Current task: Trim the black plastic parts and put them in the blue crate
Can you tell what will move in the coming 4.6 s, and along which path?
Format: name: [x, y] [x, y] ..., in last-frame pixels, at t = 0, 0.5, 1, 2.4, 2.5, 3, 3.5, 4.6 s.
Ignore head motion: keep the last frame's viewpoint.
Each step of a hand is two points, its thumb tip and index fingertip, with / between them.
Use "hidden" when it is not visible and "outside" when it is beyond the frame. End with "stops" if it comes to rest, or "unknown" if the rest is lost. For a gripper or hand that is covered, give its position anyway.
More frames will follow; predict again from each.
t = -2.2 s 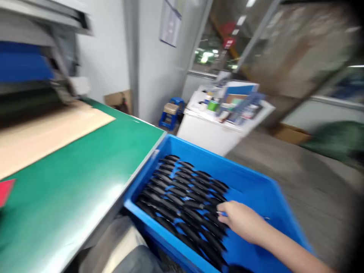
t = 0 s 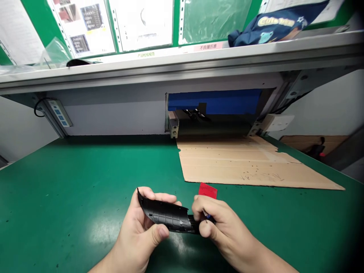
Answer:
blue utility knife: [208, 218] [204, 214] [229, 210] [228, 213] [228, 213] [233, 217] [233, 212] [233, 214]
short curved black plastic part: [164, 215] [166, 214] [152, 207] [142, 211] [142, 212] [143, 215] [140, 215] [140, 217]
short curved black plastic part: [195, 224] [195, 224] [190, 218] [168, 206] stops
left hand: [165, 223]/[153, 200] [165, 220]/[152, 195] [163, 204]/[163, 200] [162, 215]/[161, 195] [163, 216]/[162, 196] [164, 217]/[164, 196] [162, 216]/[161, 195] [164, 218]/[163, 197]
right hand: [201, 229]/[202, 227] [195, 235]/[185, 207] [213, 218]/[211, 221] [193, 239]/[199, 223] [193, 242]/[200, 225] [195, 239]/[204, 229] [194, 237]/[199, 217] [192, 235]/[204, 227]

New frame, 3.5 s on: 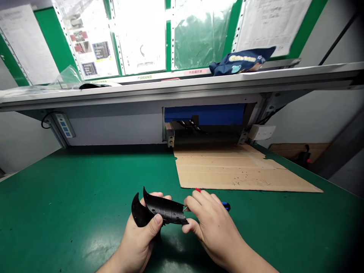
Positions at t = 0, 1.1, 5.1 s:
blue utility knife: [215, 207] [217, 210] [220, 197]
right hand: [183, 227]/[190, 216] [182, 227]/[195, 224] [208, 190]/[202, 184]

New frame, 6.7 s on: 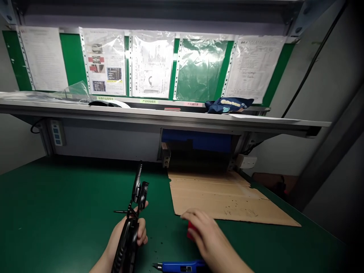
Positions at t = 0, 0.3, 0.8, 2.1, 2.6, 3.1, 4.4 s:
red sanding pad: [192, 230] [195, 233] [174, 236] [181, 234] [193, 235] [191, 241] [186, 242]
black plastic sprue with molded parts: [133, 215] [142, 224] hidden [160, 252] [159, 251] [162, 255] [151, 241]
left hand: [138, 214]/[147, 200] [149, 227]/[158, 212] unknown
right hand: [189, 232]/[180, 220] [195, 243]/[191, 225] [173, 254]/[171, 231] [183, 244]/[177, 228] [203, 251]/[187, 228] [199, 235]/[182, 236] [195, 233]/[187, 233]

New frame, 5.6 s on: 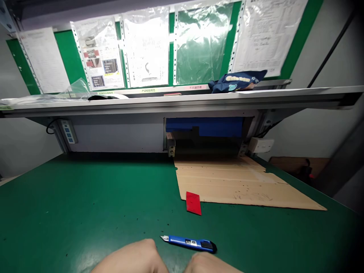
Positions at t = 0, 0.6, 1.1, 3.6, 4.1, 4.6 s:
black plastic sprue with molded parts: hidden [166, 215] [133, 197] [96, 212] outside hidden
left hand: outside [169, 222]/[163, 230] [140, 191]/[141, 202] [128, 192]/[124, 190] [143, 205]/[151, 187] [151, 205]/[160, 209]
right hand: outside [183, 228]/[181, 210] [181, 229]/[173, 214] unknown

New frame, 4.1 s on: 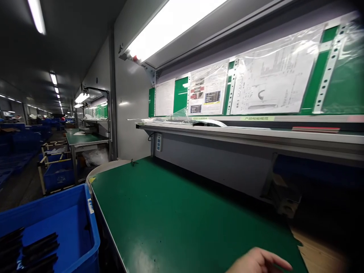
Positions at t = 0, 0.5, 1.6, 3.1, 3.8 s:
left hand: outside/[276, 255] outside outside outside outside

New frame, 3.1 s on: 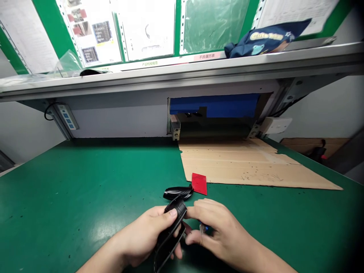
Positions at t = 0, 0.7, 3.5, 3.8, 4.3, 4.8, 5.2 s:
blue utility knife: [208, 228] [221, 205] hidden hidden hidden hidden hidden
pair of long black plastic parts: [169, 231] [173, 219] hidden hidden hidden hidden hidden
pair of short black plastic parts: [178, 193] [178, 193] hidden hidden hidden [197, 205] [190, 252]
right hand: [187, 237]/[188, 226] [186, 223]/[189, 205] unknown

